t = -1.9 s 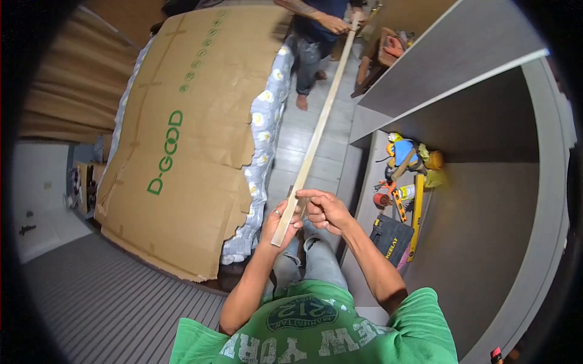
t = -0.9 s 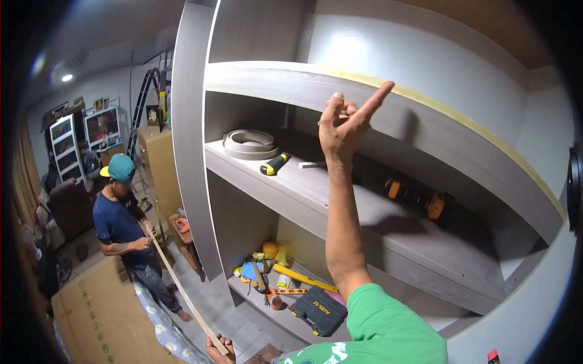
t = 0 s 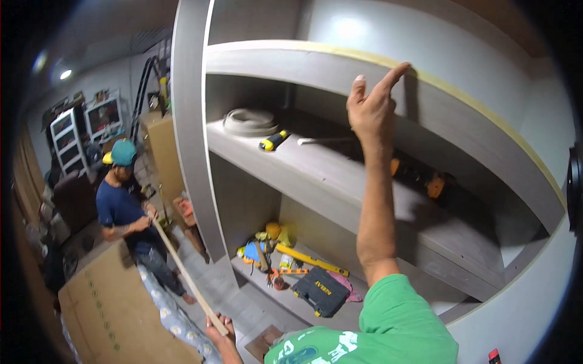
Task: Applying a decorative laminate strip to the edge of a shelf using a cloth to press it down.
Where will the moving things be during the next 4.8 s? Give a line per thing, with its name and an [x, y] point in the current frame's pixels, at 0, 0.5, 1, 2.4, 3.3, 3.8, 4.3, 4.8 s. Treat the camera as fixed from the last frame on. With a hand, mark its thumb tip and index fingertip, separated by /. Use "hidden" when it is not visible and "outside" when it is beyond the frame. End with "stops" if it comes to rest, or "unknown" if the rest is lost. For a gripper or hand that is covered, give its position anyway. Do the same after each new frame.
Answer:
long laminate edge strip: [183, 271] [186, 280] [182, 278] [180, 280] [187, 273] [191, 263] [194, 254] [201, 262]
left hand: [204, 316]/[209, 314] [210, 316]/[214, 313] [208, 328]/[207, 318] [209, 331]/[216, 328] [209, 324]/[212, 319] [225, 302]/[232, 302] [228, 294]/[234, 293] [221, 291]/[228, 291]
right hand: [360, 78]/[407, 68] [236, 247]/[214, 239] [207, 292]/[188, 288] [227, 321]/[210, 325] [251, 323]/[235, 324] [495, 172]/[512, 145] [485, 132]/[508, 136] [303, 235]/[285, 223]

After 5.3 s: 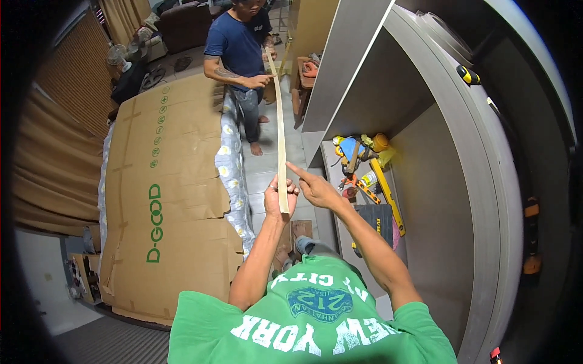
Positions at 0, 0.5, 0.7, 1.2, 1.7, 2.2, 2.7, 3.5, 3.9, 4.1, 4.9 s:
long laminate edge strip: [281, 132] [280, 127] [282, 128] [283, 133] [285, 142] [290, 153] [316, 128] [335, 135] [343, 138] [347, 139] [376, 157]
left hand: [275, 174]/[282, 174] [267, 178]/[276, 179] [264, 178]/[275, 180] [235, 192]/[277, 184] [235, 196]/[283, 181] [272, 187]/[286, 180] [292, 181]/[299, 179] [332, 164]/[335, 166] [337, 169]/[348, 165] [343, 171]/[350, 174] [365, 197]/[374, 202]
right hand: [304, 183]/[287, 165] [293, 177]/[271, 166] [291, 183]/[270, 175] [289, 201]/[270, 192] [293, 218]/[274, 209] [298, 230]/[280, 221] [378, 244]/[360, 221] unknown

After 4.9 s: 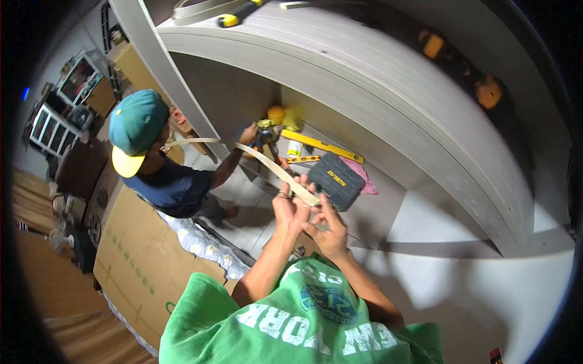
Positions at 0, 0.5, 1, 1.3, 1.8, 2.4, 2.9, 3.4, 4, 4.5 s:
long laminate edge strip: [251, 151] [258, 162] [249, 159] [256, 166] [218, 158] [239, 180] [250, 197] [270, 216] [304, 203] [306, 218]
left hand: [280, 183]/[289, 180] [294, 191]/[298, 184] [309, 196]/[296, 181] [309, 209]/[302, 193] [203, 195]/[321, 131] unknown
right hand: [302, 224]/[320, 195] [316, 206]/[326, 190] [330, 203]/[336, 188] [331, 201]/[336, 184] [338, 199]/[340, 188] [328, 204]/[333, 190] [331, 207]/[334, 193] [375, 199]/[371, 183] [394, 218]/[394, 198] [525, 242]/[509, 217]

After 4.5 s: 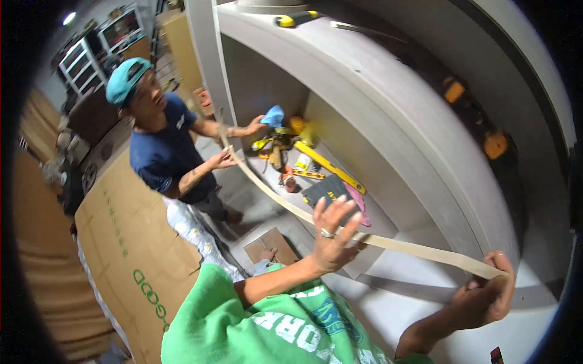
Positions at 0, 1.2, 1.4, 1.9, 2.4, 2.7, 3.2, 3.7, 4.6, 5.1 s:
long laminate edge strip: [305, 217] [443, 173] [409, 152] [337, 160] [303, 164] [227, 179] [121, 212] [100, 237] [149, 204] [212, 201]
blue cloth: [272, 116] [272, 116] [272, 116] [272, 116] [272, 116] [272, 116] [272, 116] [216, 142] [276, 152] [301, 223]
left hand: [366, 236]/[358, 215] [396, 164]/[427, 143] [380, 154]/[413, 131] [309, 173]/[318, 141] [285, 177]/[294, 150] [223, 189]/[214, 169] [139, 230]/[118, 219] [116, 254]/[97, 240] [153, 223]/[138, 204] [205, 224]/[200, 203]
right hand: [505, 276]/[493, 256] [560, 236]/[552, 230] [551, 257]/[555, 238] [480, 271]/[547, 202] [428, 263]/[474, 169] [337, 212]/[327, 187] [247, 142]/[249, 126] [233, 150]/[236, 147] [310, 138]/[304, 144] [331, 188]/[315, 189]

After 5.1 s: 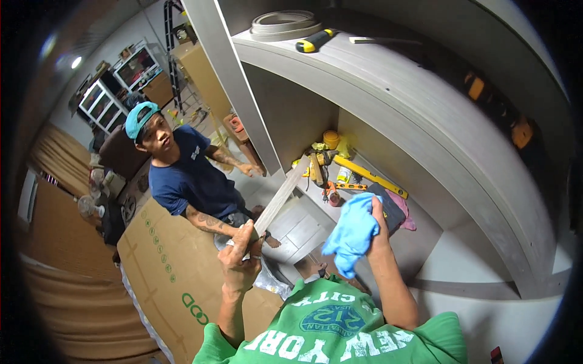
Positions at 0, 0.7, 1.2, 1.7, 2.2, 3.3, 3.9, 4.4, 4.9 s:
long laminate edge strip: [264, 221] [297, 216] [316, 217] [327, 196] [316, 207] [306, 203] [299, 243] [327, 193] [322, 202]
blue cloth: [353, 233] [354, 194] [428, 133] [383, 165] [423, 144] [327, 159] [281, 176] [306, 191] [278, 199]
left hand: [259, 243]/[253, 224] [286, 238]/[285, 217] [302, 235]/[306, 214] [306, 228]/[309, 206] [306, 224]/[308, 202] [296, 221]/[299, 201] [293, 218]/[284, 181] [295, 223]/[303, 201] [291, 232]/[296, 206]
right hand: [376, 196]/[361, 199] [366, 202]/[364, 195] [351, 186]/[350, 183] [321, 213]/[321, 204] [333, 195]/[336, 183] [325, 200]/[321, 178] [304, 206]/[298, 194] [334, 207]/[337, 191] [324, 211]/[321, 195]

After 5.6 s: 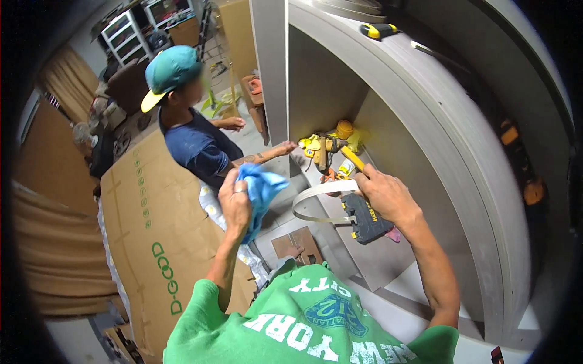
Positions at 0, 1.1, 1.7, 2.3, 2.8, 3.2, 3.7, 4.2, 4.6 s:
long laminate edge strip: [302, 197] [308, 205] [339, 219] [337, 222] [338, 221] [339, 221] [336, 216] [345, 220] [353, 221]
blue cloth: [259, 193] [278, 191] [289, 141] outside outside [422, 2] hidden hidden outside
left hand: [242, 184]/[248, 174] [280, 183]/[272, 192] [272, 105]/[277, 121] unknown
right hand: [359, 191]/[363, 183] [359, 207]/[362, 199] [384, 234]/[394, 227] [389, 243]/[398, 238] [390, 241]/[397, 231] [390, 236]/[394, 228] [388, 231]/[391, 223] [402, 233]/[404, 224] [412, 234]/[411, 225]

